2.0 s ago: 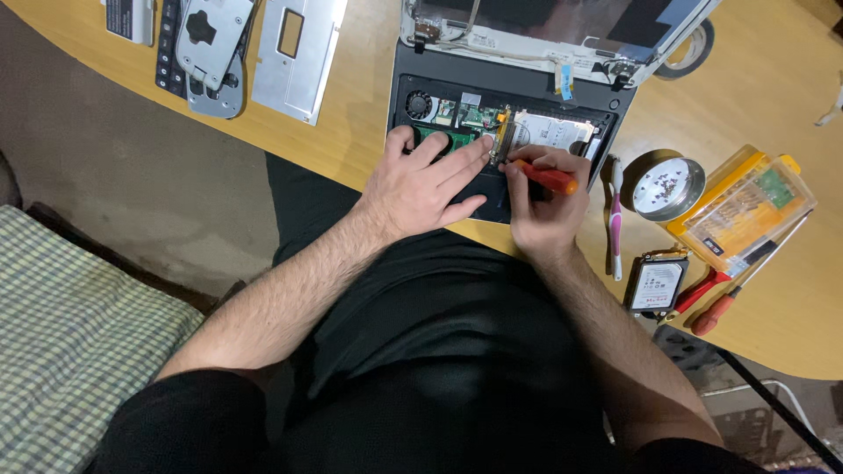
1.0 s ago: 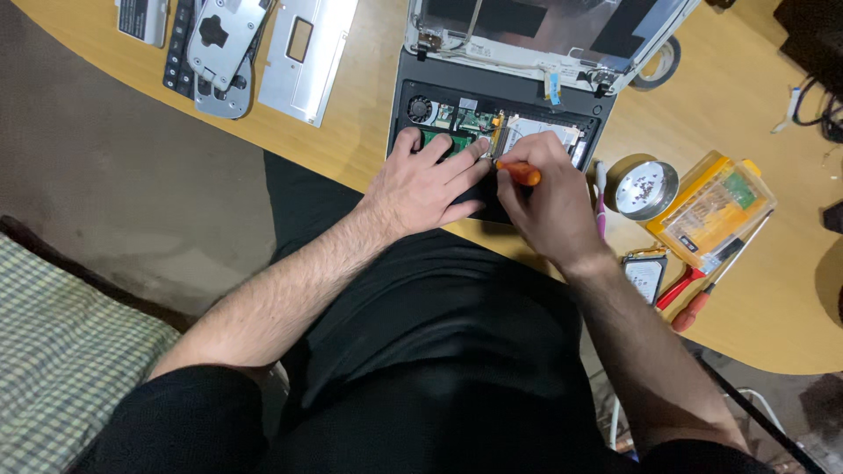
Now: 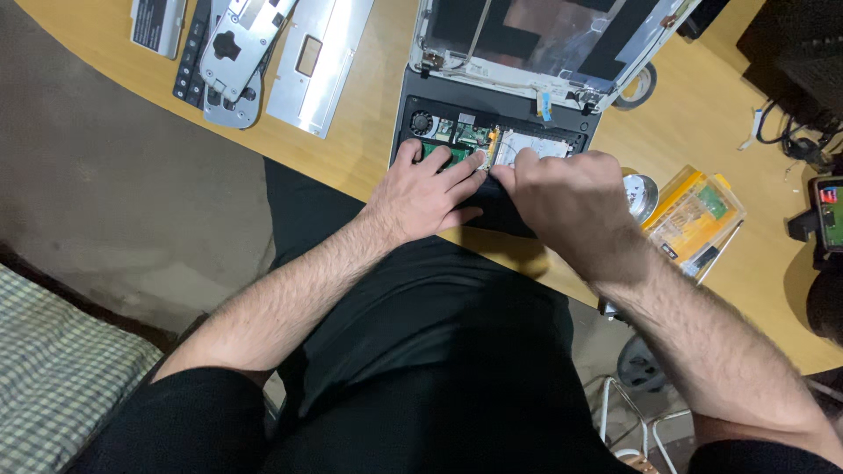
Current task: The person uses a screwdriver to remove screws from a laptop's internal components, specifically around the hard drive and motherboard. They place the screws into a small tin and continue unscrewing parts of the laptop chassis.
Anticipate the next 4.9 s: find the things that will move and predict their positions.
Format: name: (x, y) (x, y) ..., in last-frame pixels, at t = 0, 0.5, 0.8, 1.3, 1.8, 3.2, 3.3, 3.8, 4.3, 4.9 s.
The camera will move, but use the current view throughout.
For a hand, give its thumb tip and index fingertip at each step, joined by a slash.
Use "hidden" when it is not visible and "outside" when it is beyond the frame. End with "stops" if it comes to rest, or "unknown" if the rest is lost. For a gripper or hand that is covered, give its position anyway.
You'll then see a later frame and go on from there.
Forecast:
orange-red screwdriver: (500, 173) (503, 171) (501, 174) (496, 176) (498, 175) (552, 212) (543, 195) (505, 192) (509, 198) (504, 192)
left hand: (485, 209)/(480, 172) (485, 210)/(484, 169) (484, 209)/(485, 171) (485, 210)/(484, 172) (485, 211)/(481, 172) (487, 216)/(488, 213) (486, 198)/(483, 196) (485, 171)/(487, 166) (481, 170)/(483, 164) (484, 209)/(486, 175)
right hand: (507, 171)/(535, 183) (506, 167)/(531, 180) (512, 179)/(526, 187) (498, 180)/(514, 188) (492, 176)/(512, 178) (521, 198)/(532, 210) (520, 177)/(521, 167) (493, 180)/(495, 168) (498, 181)/(497, 173) (496, 183)/(497, 177)

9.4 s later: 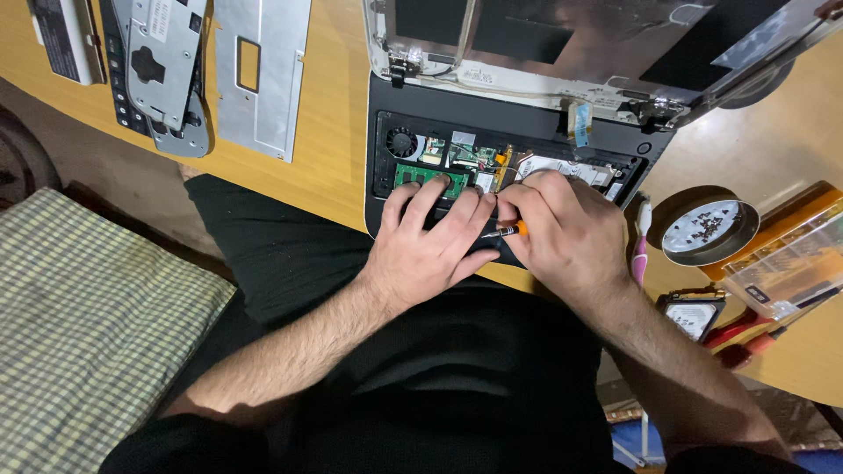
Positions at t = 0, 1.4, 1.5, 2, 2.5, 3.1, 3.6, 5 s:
left hand: (498, 255)/(491, 199) (490, 253)/(488, 202) (491, 253)/(486, 202) (482, 227)/(482, 200) (501, 218)/(492, 205) (486, 208)/(481, 206) (486, 203)/(482, 201) (486, 242)/(491, 206)
right hand: (511, 198)/(505, 198) (525, 203)/(521, 195) (522, 194)/(518, 192) (513, 204)/(512, 198) (516, 210)/(508, 202) (515, 207)/(507, 196) (523, 217)/(500, 202) (500, 212)/(504, 200)

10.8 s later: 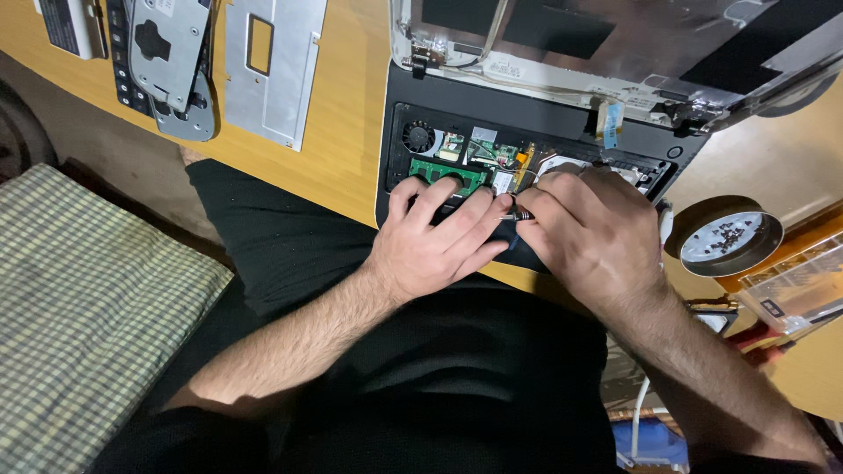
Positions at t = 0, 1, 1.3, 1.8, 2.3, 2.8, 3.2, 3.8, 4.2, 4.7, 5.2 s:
orange-red screwdriver: (526, 215) (529, 214) (534, 216) (531, 218) (537, 232) (544, 231) (543, 234) (539, 229) (535, 226) stops
left hand: (504, 246)/(506, 201) (506, 245)/(508, 199) (508, 248)/(507, 200) (503, 246)/(507, 203) (511, 203)/(511, 193) (516, 203)/(507, 195) (514, 199)/(505, 199) (504, 244)/(500, 216) stops
right hand: (526, 208)/(528, 198) (528, 204)/(525, 197) (532, 199)/(526, 198) (522, 207)/(525, 197) (525, 238)/(525, 204) (534, 224)/(528, 199) (537, 231)/(530, 200) (525, 217)/(522, 202) (522, 209)/(521, 201) stops

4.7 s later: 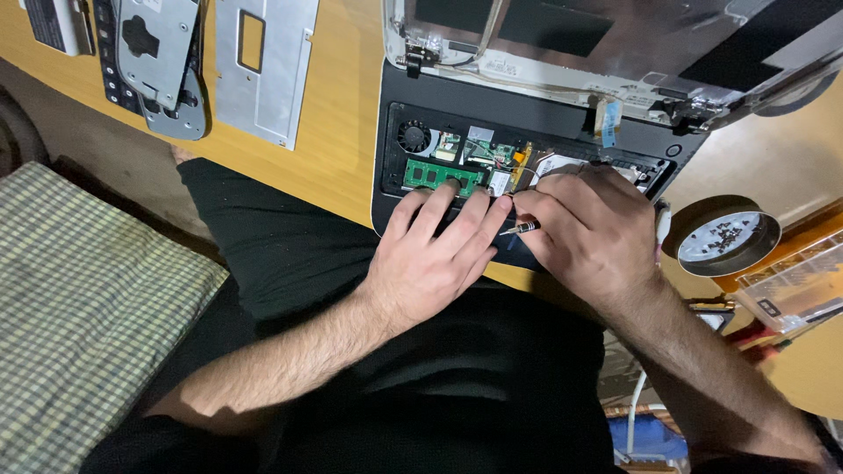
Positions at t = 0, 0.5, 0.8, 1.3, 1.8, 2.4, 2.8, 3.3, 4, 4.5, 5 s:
orange-red screwdriver: (533, 225) (531, 222) (528, 221) (530, 221) (550, 243) (615, 258) (570, 249) (566, 249) (568, 273) (540, 335) (538, 354)
left hand: (495, 242)/(506, 201) (496, 243)/(506, 199) (496, 241)/(506, 197) (494, 240)/(503, 197) (498, 245)/(506, 199) (501, 259)/(508, 207) (501, 254)/(510, 205) (500, 252)/(511, 204) (494, 248)/(502, 206) (481, 312)/(483, 308) (500, 344)/(511, 330)
right hand: (518, 204)/(517, 199) (523, 205)/(519, 200) (517, 205)/(519, 201) (524, 198)/(522, 200) (537, 238)/(536, 227) (589, 247)/(607, 241) (520, 221)/(550, 232) (520, 219)/(547, 234) (526, 250)/(553, 261) (527, 339)/(531, 339) (526, 356)/(530, 336)

